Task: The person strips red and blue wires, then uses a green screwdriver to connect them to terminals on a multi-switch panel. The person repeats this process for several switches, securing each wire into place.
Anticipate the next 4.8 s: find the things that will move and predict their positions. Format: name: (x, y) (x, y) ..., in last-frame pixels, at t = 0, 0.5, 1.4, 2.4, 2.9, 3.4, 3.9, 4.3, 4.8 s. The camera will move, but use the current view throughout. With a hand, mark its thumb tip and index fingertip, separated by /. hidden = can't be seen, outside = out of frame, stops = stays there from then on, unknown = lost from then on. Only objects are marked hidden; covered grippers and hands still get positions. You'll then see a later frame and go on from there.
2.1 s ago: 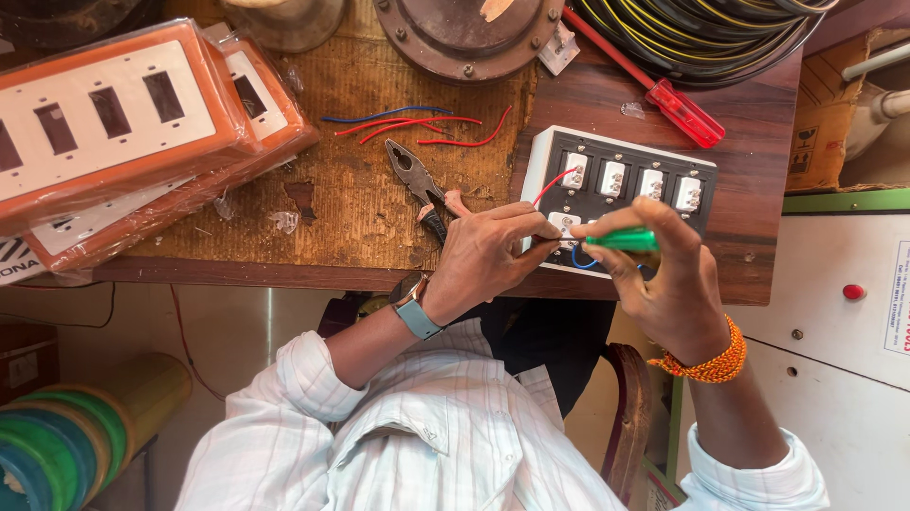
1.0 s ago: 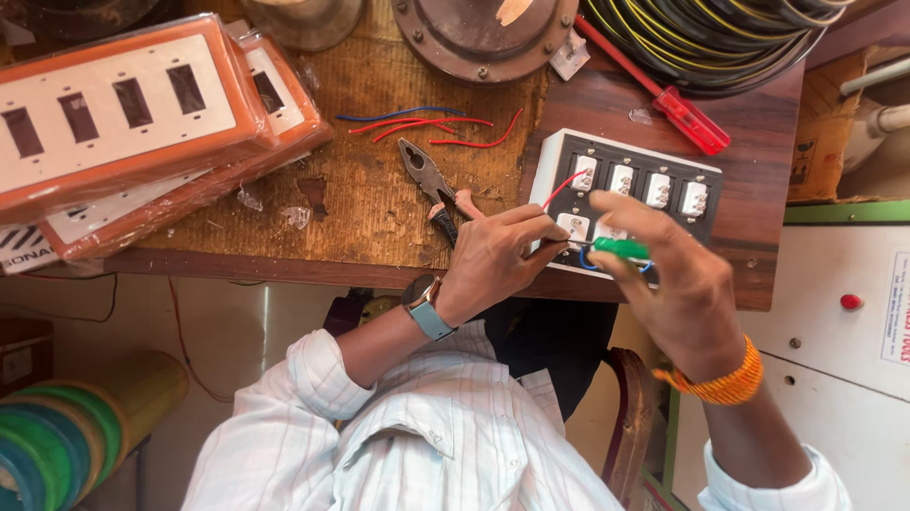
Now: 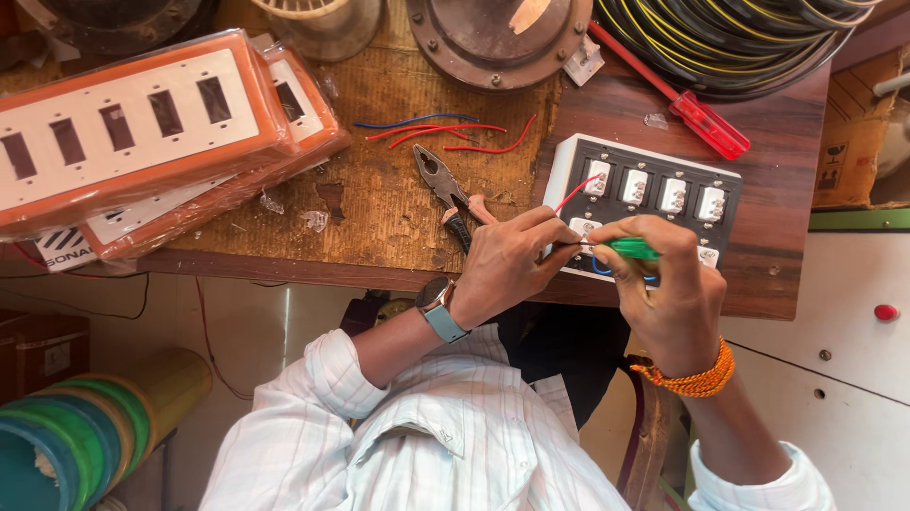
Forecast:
green screwdriver: (626, 247) (685, 218) stops
short red wire: (574, 192) (558, 202) stops
short red wire: (505, 149) (520, 132) (568, 280) (625, 388) hidden hidden hidden hidden outside
left hand: (576, 253)/(566, 245) (517, 182)/(515, 156) (559, 300)/(558, 234) outside (681, 148)/(679, 64) (432, 343)/(415, 258) (206, 355)/(240, 283) (260, 368)/(288, 309) (607, 422)/(610, 344)
right hand: (597, 245)/(635, 221) (658, 237)/(702, 194) (574, 277)/(551, 262) (663, 360)/(666, 349) outside outside outside outside (752, 433)/(748, 442)

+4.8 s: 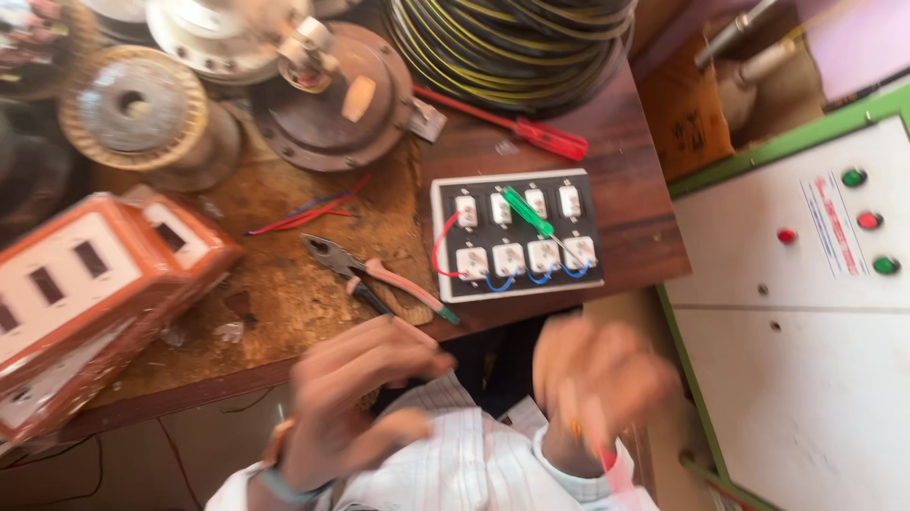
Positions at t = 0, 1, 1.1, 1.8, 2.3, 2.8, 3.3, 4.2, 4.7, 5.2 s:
short red wire: (607, 460) (580, 310) (593, 310) (588, 318) (519, 289) (510, 296) (485, 304) (594, 497) (599, 465) (603, 437)
left hand: (436, 434)/(435, 360) (515, 319)/(517, 307) (516, 320)/(516, 307) (511, 324)/(509, 307) (501, 296)/(505, 274) (489, 293)/(499, 285) (468, 275)/(471, 275) (462, 480)/(508, 404) outside/(478, 457) outside/(472, 486)
right hand: (566, 393)/(581, 401) (534, 324)/(543, 298) (527, 315)/(547, 297) (520, 303)/(537, 300) (529, 294)/(520, 285) (509, 296)/(510, 291) (518, 341)/(499, 333) (618, 490)/(623, 478) (597, 441)/(608, 435) (596, 393)/(610, 392)

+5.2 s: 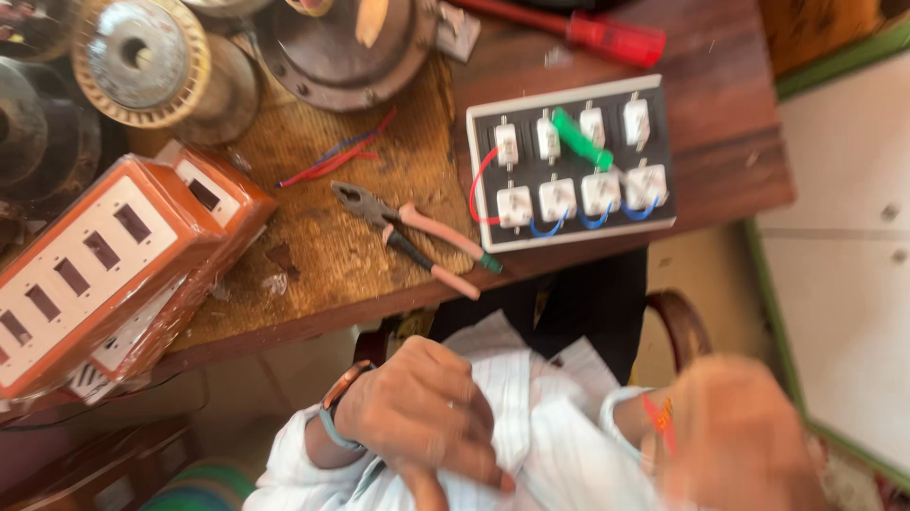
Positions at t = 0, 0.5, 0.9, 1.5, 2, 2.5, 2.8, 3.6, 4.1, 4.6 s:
short red wire: (658, 420) (692, 323) (684, 325) (693, 326) (684, 317) (634, 282) (608, 278) (594, 282) (584, 276) (620, 284)
left hand: outside/(505, 465) (614, 334)/(615, 281) (603, 323)/(608, 307) (603, 328)/(613, 311) (587, 305)/(599, 292) (608, 286)/(623, 248) (589, 274)/(603, 269) (571, 289)/(587, 261) (566, 281)/(575, 266) (567, 290)/(560, 278)
right hand: (654, 372)/(671, 372) (624, 286)/(641, 297) (614, 304)/(635, 304) (611, 316)/(630, 300) (605, 295)/(629, 292) (640, 290)/(639, 282) (608, 279)/(617, 275) (591, 278)/(598, 276) (577, 276)/(588, 273) (569, 275)/(582, 275)

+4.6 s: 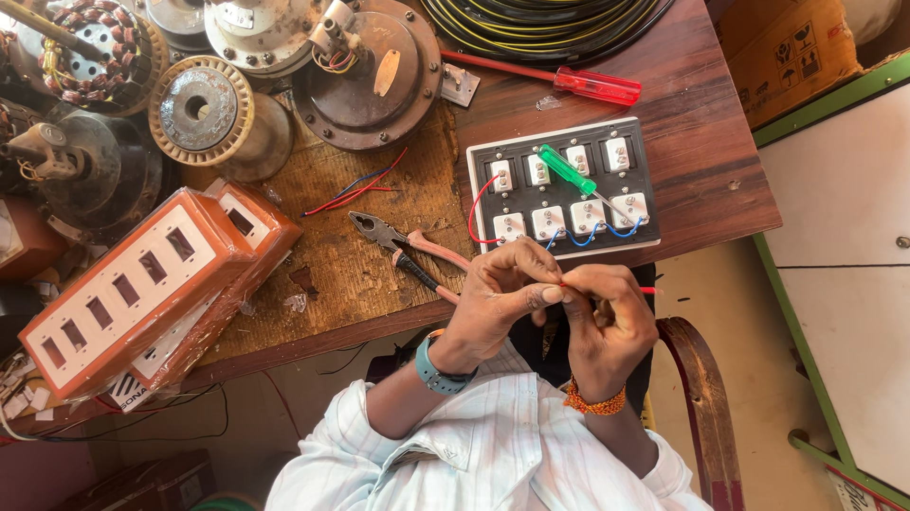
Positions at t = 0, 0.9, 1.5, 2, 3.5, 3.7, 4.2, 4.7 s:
green screwdriver: (576, 177) (576, 177) (576, 177) (546, 160) (559, 136) (540, 133) (497, 185) hidden
short red wire: (604, 287) (548, 281) (476, 191) hidden hidden hidden hidden hidden
left hand: (554, 293)/(549, 283) (533, 280)/(534, 275) (482, 218)/(479, 197) (515, 170)/(511, 171) (522, 172)/(512, 165) (523, 173)/(513, 165) (522, 178)/(511, 168) (518, 163)/(509, 163)
right hand: (558, 281)/(570, 281) (542, 290)/(544, 284) (600, 260)/(595, 239) (559, 173)/(561, 142) (561, 141)/(603, 87) (538, 143)/(570, 83) (507, 153)/(531, 147) (594, 276)/(612, 260)

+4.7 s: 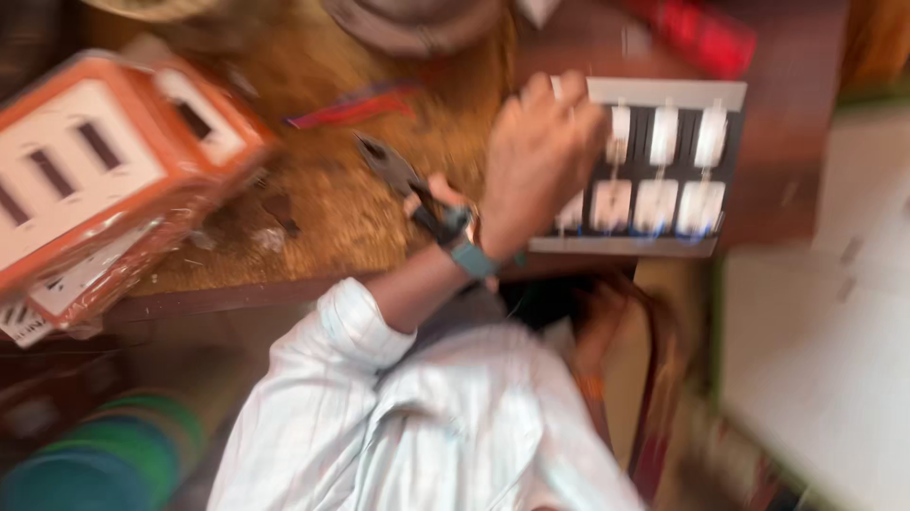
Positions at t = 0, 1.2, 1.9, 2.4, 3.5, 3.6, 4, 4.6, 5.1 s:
green screwdriver: hidden (784, 295) (739, 169) (735, 157) (733, 141) (722, 148) (721, 153) (710, 147) (718, 147)
left hand: (601, 132)/(592, 130) (630, 149)/(625, 143) (629, 150)/(625, 139) (629, 146)/(622, 137) (628, 152)/(621, 143) (626, 155)/(621, 147) (632, 156)/(626, 147) (633, 151)/(616, 149) (628, 158)/(618, 149)
right hand: (608, 268)/(631, 255) (771, 304)/(868, 282) (719, 167)/(777, 151) (707, 160)/(760, 122) (724, 135)/(782, 51) (728, 154)/(774, 70) (731, 145)/(761, 69) (713, 148)/(746, 75) (695, 164)/(736, 96)

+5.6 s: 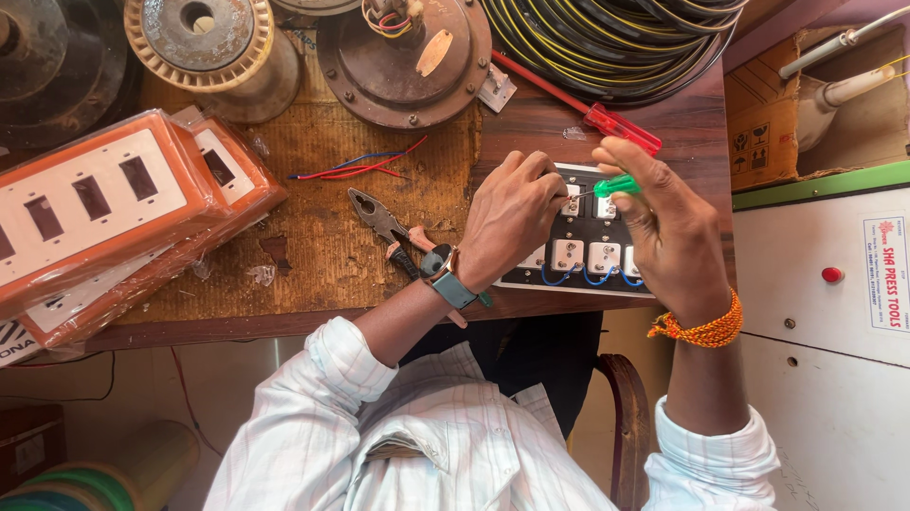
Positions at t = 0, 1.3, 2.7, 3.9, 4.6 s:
right hand: (606, 199)/(616, 144) (594, 189)/(638, 137) (596, 194)/(622, 157) (590, 203)/(601, 160) (602, 208)/(615, 169)

